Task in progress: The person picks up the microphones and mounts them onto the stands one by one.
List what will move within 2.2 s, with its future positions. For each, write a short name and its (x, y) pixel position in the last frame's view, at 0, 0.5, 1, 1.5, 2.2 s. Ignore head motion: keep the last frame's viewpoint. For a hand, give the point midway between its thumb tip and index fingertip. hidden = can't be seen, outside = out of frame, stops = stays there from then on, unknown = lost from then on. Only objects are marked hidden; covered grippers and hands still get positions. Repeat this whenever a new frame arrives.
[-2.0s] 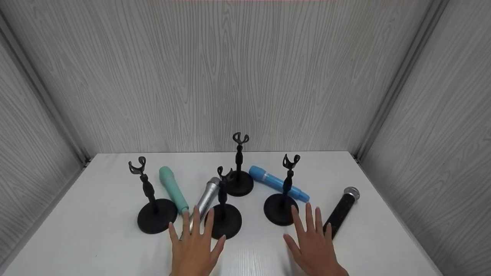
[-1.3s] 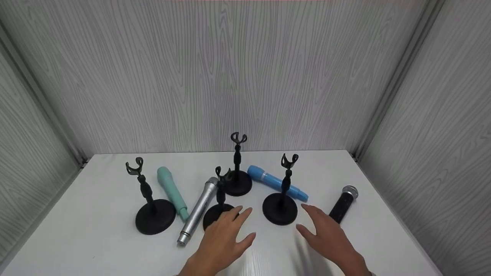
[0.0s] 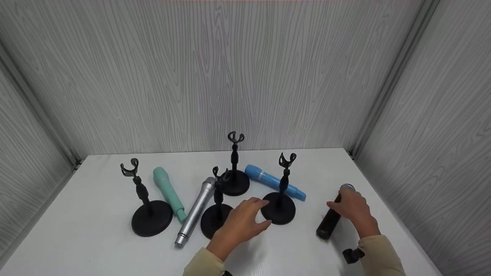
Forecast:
right hand: (329, 195) (332, 206) (332, 209) (329, 210) (329, 199)

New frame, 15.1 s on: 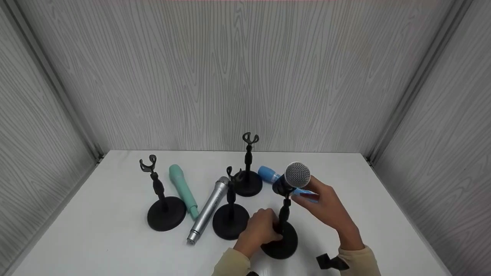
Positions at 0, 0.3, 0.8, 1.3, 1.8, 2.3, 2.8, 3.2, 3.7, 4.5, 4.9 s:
right hand: (289, 184) (291, 199) (283, 210) (279, 210) (280, 211) (281, 211) (281, 211) (281, 210) stops

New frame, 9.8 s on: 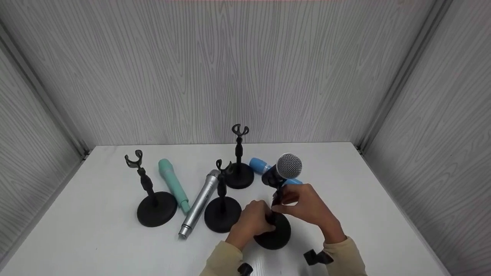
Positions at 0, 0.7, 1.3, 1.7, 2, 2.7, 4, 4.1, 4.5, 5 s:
black microphone with silver mesh head: (280, 172) (280, 172) (280, 172) (280, 172) (280, 172) (280, 172) (278, 170) (279, 169) (280, 164) (282, 159)
right hand: (272, 199) (272, 200) (272, 200) (271, 200) (271, 200) (271, 201) (274, 194) (274, 193) (274, 188) (275, 184)

